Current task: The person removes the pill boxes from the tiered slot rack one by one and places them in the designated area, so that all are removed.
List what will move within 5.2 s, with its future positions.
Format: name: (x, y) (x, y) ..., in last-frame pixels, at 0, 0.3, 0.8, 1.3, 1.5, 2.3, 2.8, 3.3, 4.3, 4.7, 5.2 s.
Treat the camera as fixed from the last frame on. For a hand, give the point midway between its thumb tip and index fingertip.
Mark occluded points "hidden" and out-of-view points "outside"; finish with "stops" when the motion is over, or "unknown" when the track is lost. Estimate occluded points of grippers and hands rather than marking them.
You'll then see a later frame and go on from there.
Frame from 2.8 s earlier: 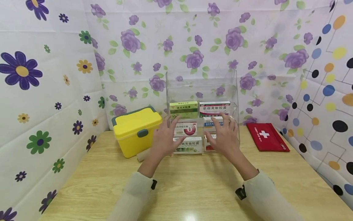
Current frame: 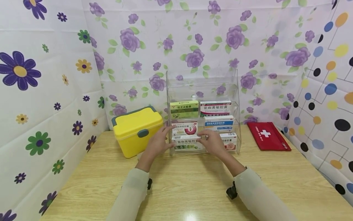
white and green pill box: (188, 143) (188, 142) (190, 139) (193, 138) (194, 138) (193, 148) (192, 156) (192, 161) (187, 161) stops
right hand: (194, 137) (195, 135) (198, 132) (201, 131) (203, 131) (203, 139) (201, 147) (201, 150) (197, 153) (195, 155) (195, 156)

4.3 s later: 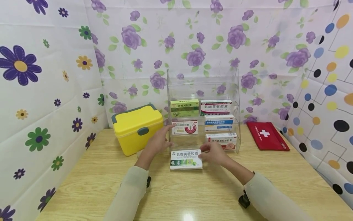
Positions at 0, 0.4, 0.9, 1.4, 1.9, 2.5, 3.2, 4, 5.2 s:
white pill box with red band: (222, 142) (222, 142) (222, 142) (222, 142) (222, 142) (222, 142) (221, 142) (220, 142) (219, 135)
right hand: (197, 152) (195, 154) (194, 155) (197, 153) (205, 149) (216, 141) (225, 135) (225, 136) (227, 131)

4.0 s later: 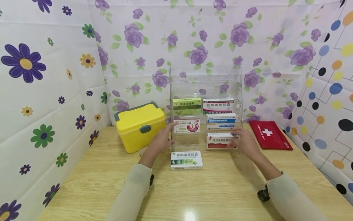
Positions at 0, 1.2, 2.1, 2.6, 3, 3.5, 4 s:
white pill box with red band: (222, 141) (221, 134) (219, 132) (220, 141) (220, 148) (222, 156) (224, 158)
right hand: (228, 135) (229, 130) (230, 129) (229, 135) (229, 142) (230, 148) (231, 150)

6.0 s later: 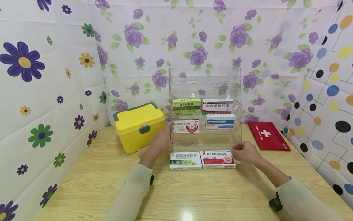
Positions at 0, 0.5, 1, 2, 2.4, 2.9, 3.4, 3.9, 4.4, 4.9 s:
right hand: (228, 149) (225, 146) (218, 140) (203, 133) (199, 128) (193, 125) (193, 124) (193, 123) stops

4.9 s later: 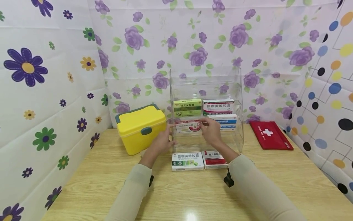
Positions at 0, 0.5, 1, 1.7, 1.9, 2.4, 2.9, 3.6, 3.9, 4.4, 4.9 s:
white pill box with red swirl: (189, 126) (191, 122) (193, 120) (194, 127) (195, 130) (195, 139) (195, 150) (192, 166) (193, 169) (191, 172) (189, 174)
right hand: (196, 122) (199, 117) (202, 116) (206, 124) (205, 127) (206, 135) (205, 144) (200, 157) (201, 160) (200, 163) (198, 166)

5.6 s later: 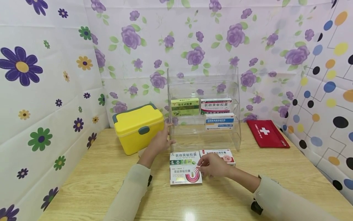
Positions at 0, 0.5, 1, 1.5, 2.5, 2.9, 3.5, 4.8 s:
right hand: (196, 167) (196, 167) (197, 163) (201, 158) (217, 136) (225, 125) (228, 118) (225, 117)

